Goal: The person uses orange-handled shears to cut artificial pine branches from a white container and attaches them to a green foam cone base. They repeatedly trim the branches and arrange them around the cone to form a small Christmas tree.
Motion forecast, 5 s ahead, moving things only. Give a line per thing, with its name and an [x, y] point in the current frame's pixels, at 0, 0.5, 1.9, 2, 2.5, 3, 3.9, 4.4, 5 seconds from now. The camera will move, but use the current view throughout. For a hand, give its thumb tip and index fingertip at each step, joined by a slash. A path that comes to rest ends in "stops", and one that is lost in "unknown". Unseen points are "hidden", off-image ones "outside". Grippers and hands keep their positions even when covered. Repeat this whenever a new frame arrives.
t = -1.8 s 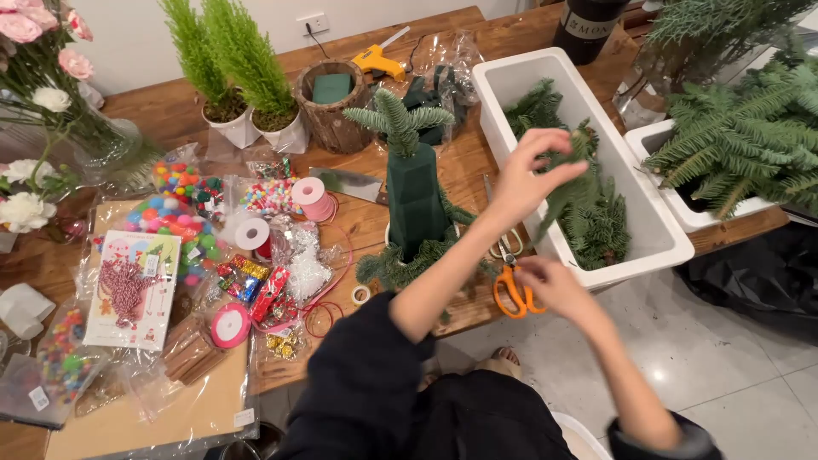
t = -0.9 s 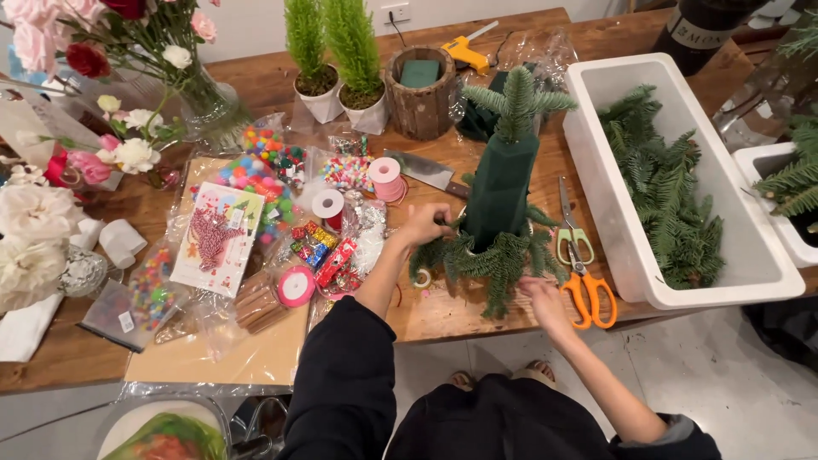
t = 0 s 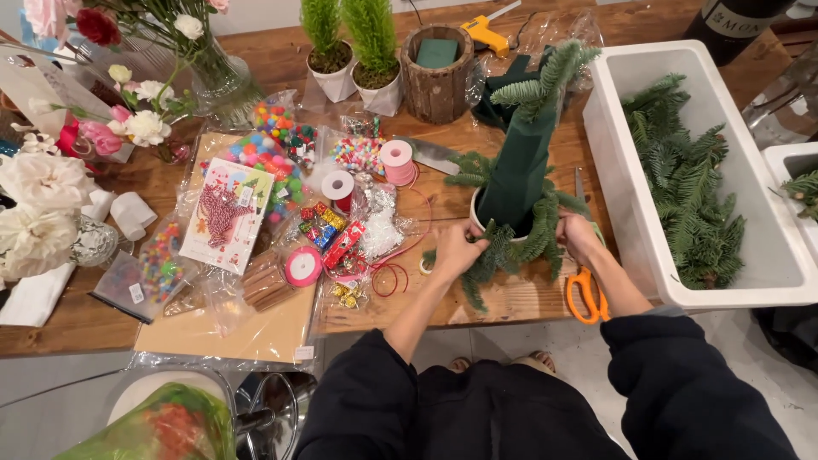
small pine sprig: [481, 268] [475, 260] [482, 241] [481, 242] [471, 254] [475, 255] [485, 254] [489, 252] [492, 252]
left hand: [490, 245]/[483, 238] [481, 231]/[471, 223] [498, 239]/[483, 223] [491, 238]/[478, 217] [478, 232]/[475, 225] [481, 234]/[479, 230] [483, 231]/[481, 226] [483, 227]/[479, 229] [485, 224]/[483, 225]
right hand: [557, 217]/[547, 231] [566, 237]/[575, 218] [478, 261]/[484, 260] [478, 259]/[481, 258] [513, 222]/[520, 236] [499, 188]/[552, 124] [499, 170]/[538, 127] stops

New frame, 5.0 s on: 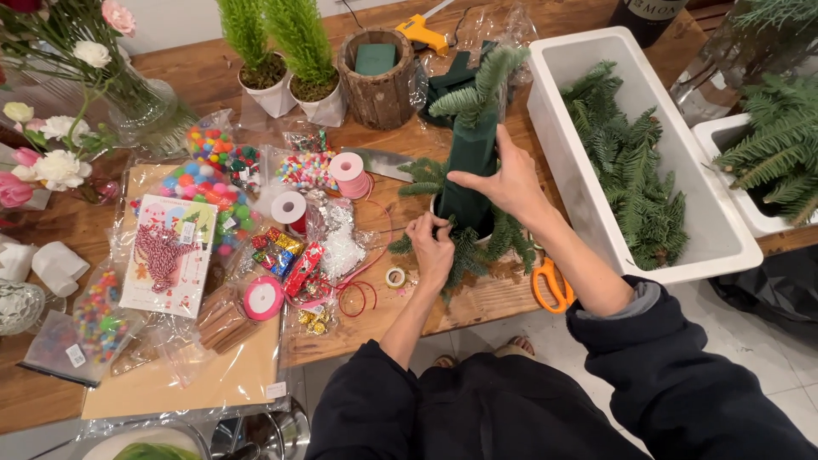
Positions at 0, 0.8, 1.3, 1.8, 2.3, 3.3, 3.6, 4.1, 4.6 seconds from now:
orange-handled shears: [550, 281] [550, 281] [550, 281] [550, 281] [565, 278] [689, 287] [813, 248] [816, 214] outside
left hand: [446, 226]/[445, 228] [452, 216]/[449, 229] [428, 240]/[422, 243] [418, 227]/[416, 240] [552, 261]/[551, 256] [650, 187]/[637, 148] [688, 134]/[633, 124] [730, 99]/[658, 126] [666, 159]/[657, 152]
right hand: [451, 176]/[480, 132] [455, 178]/[481, 135] [458, 180]/[488, 134] [530, 183]/[547, 158] [557, 291]/[565, 261] [688, 304]/[679, 290] [778, 240]/[770, 249] [787, 196]/[777, 212] [800, 198]/[781, 200]

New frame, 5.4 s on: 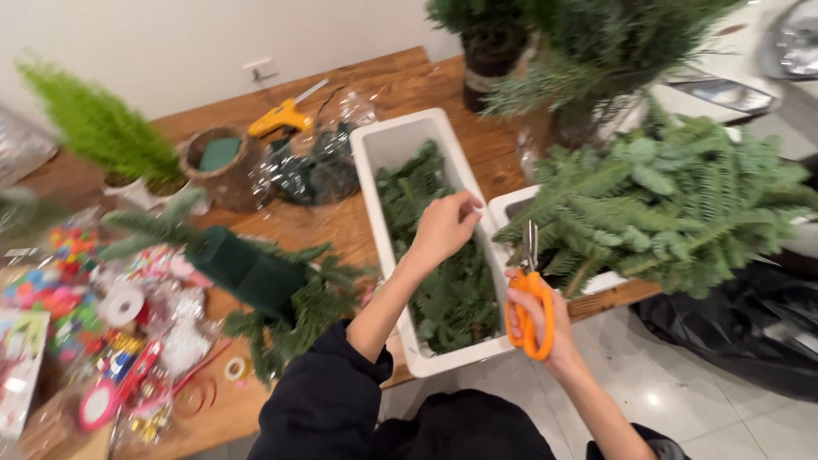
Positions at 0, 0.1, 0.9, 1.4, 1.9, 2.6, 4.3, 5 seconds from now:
orange-handled shears: [530, 300] [547, 302] [580, 311] [528, 295] [596, 296] [756, 243] [696, 194] [809, 190]
forked blue-green pine branch: hidden hidden [507, 145] [398, 207] [562, 163] [593, 179] hidden hidden
long pine branch with thick stem: hidden hidden hidden hidden hidden hidden [616, 153] [778, 146]
left hand: [478, 216]/[481, 209] [524, 194]/[525, 189] [501, 156]/[464, 159] [409, 201]/[377, 218] [516, 178]/[523, 170] [585, 179]/[583, 173] [554, 159]/[557, 144] [603, 196]/[614, 159]
right hand: [510, 285]/[506, 277] [526, 284]/[525, 273] [562, 291]/[559, 286] [503, 280]/[507, 272] [573, 273]/[582, 265] [715, 222]/[753, 231] [660, 160]/[689, 170] [766, 147]/[801, 171]

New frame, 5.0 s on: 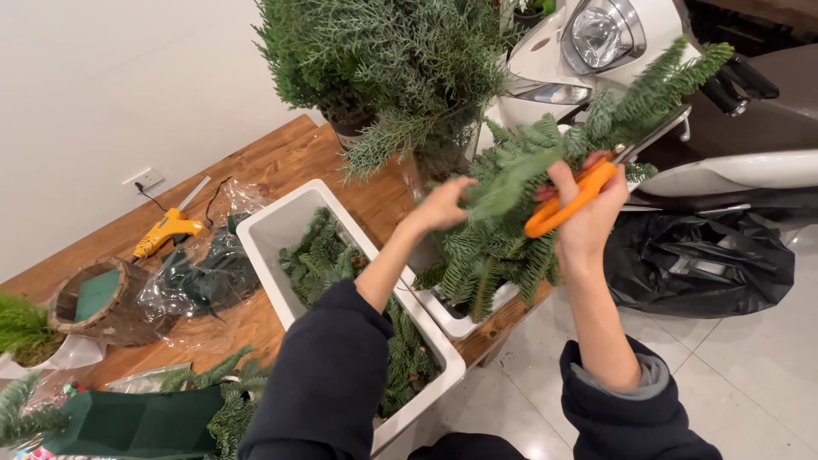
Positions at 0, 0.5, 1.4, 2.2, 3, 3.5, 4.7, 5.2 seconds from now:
orange-handled shears: [588, 185] [448, 217] [382, 361] [373, 354] [395, 307] [383, 307] outside outside
long pine branch with thick stem: [562, 153] [427, 196] [343, 299] [343, 295] [357, 289] [334, 268] [215, 410] [231, 394]
bushy fan-shaped pine cutting: hidden hidden hidden hidden [360, 250] [364, 259] [329, 317] [329, 317]
left hand: [480, 216]/[478, 181] [390, 294]/[387, 269] [296, 356]/[297, 381] [309, 353]/[307, 381] [324, 316]/[324, 312] [300, 305]/[298, 281] outside/[129, 403] [150, 438]/[151, 400]
right hand: [554, 157]/[586, 167] [413, 197]/[442, 197] [343, 369]/[365, 370] [329, 356]/[357, 364] [361, 317]/[379, 294] [353, 299]/[379, 292] outside outside

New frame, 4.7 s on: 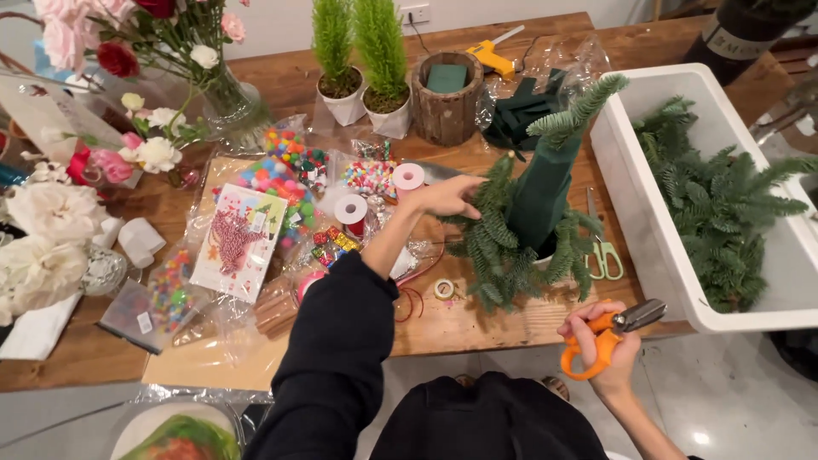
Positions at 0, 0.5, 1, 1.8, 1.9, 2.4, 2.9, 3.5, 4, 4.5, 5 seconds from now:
orange-handled shears: [606, 335] [607, 332] [619, 331] [771, 212] [777, 212] outside [791, 308] [651, 322] [676, 350] [684, 339] [728, 329]
long pine branch with thick stem: [491, 230] [502, 226] [497, 229] [658, 241] [686, 186] [693, 129] stops
bushy fan-shaped pine cutting: [748, 192] [748, 192] [748, 192] [748, 192] [748, 192] outside [769, 211] [475, 222] [482, 223] [478, 232] [637, 262]
left hand: [479, 218]/[490, 179] [492, 215]/[500, 187] [504, 208]/[499, 192] [751, 196]/[746, 180] [801, 134]/[795, 114] [749, 144]/[744, 141] [764, 216]/[737, 202] [469, 221]/[482, 195] [471, 214]/[492, 198] [472, 235]/[483, 220] [627, 258]/[633, 244]
right hand: [575, 317]/[592, 320] [580, 312]/[593, 316] [592, 308]/[607, 312] [760, 214]/[772, 206] [763, 221]/[773, 206] outside [756, 269]/[795, 289] [623, 291]/[644, 301] [652, 313]/[672, 328] [657, 307]/[662, 308] [700, 308]/[697, 319]

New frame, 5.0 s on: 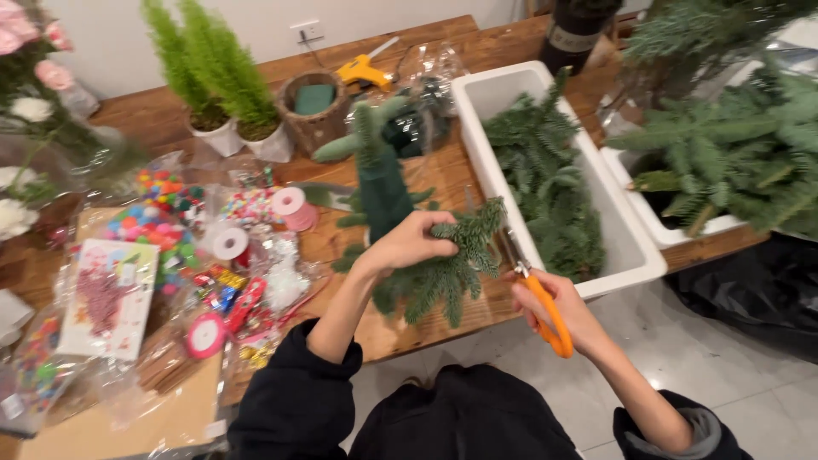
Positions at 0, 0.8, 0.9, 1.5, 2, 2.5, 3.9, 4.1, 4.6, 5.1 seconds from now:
orange-handled shears: [539, 300] [653, 214] [639, 219] [672, 229] [669, 238] [661, 236] [647, 229] [646, 231] [646, 232] [666, 231]
bushy fan-shaped pine cutting: [454, 256] [606, 133] [578, 139] [573, 134] [568, 147] [562, 156] [535, 171] [533, 175] [539, 176] [539, 165]
left hand: [453, 252]/[458, 237] [568, 197]/[573, 184] [581, 205]/[569, 179] [591, 152]/[591, 163] [586, 163]/[583, 175] [583, 170]/[577, 181] [550, 183]/[542, 189] [547, 186]/[539, 193] [556, 189]/[547, 196] [556, 178]/[550, 186]
right hand: [515, 287]/[518, 296] [641, 192]/[646, 195] [624, 199]/[625, 202] [645, 220]/[642, 223] [637, 254]/[657, 225] [627, 245]/[647, 231] [616, 240]/[631, 230] [616, 239]/[631, 234] [617, 239]/[633, 236] [640, 221]/[650, 244]

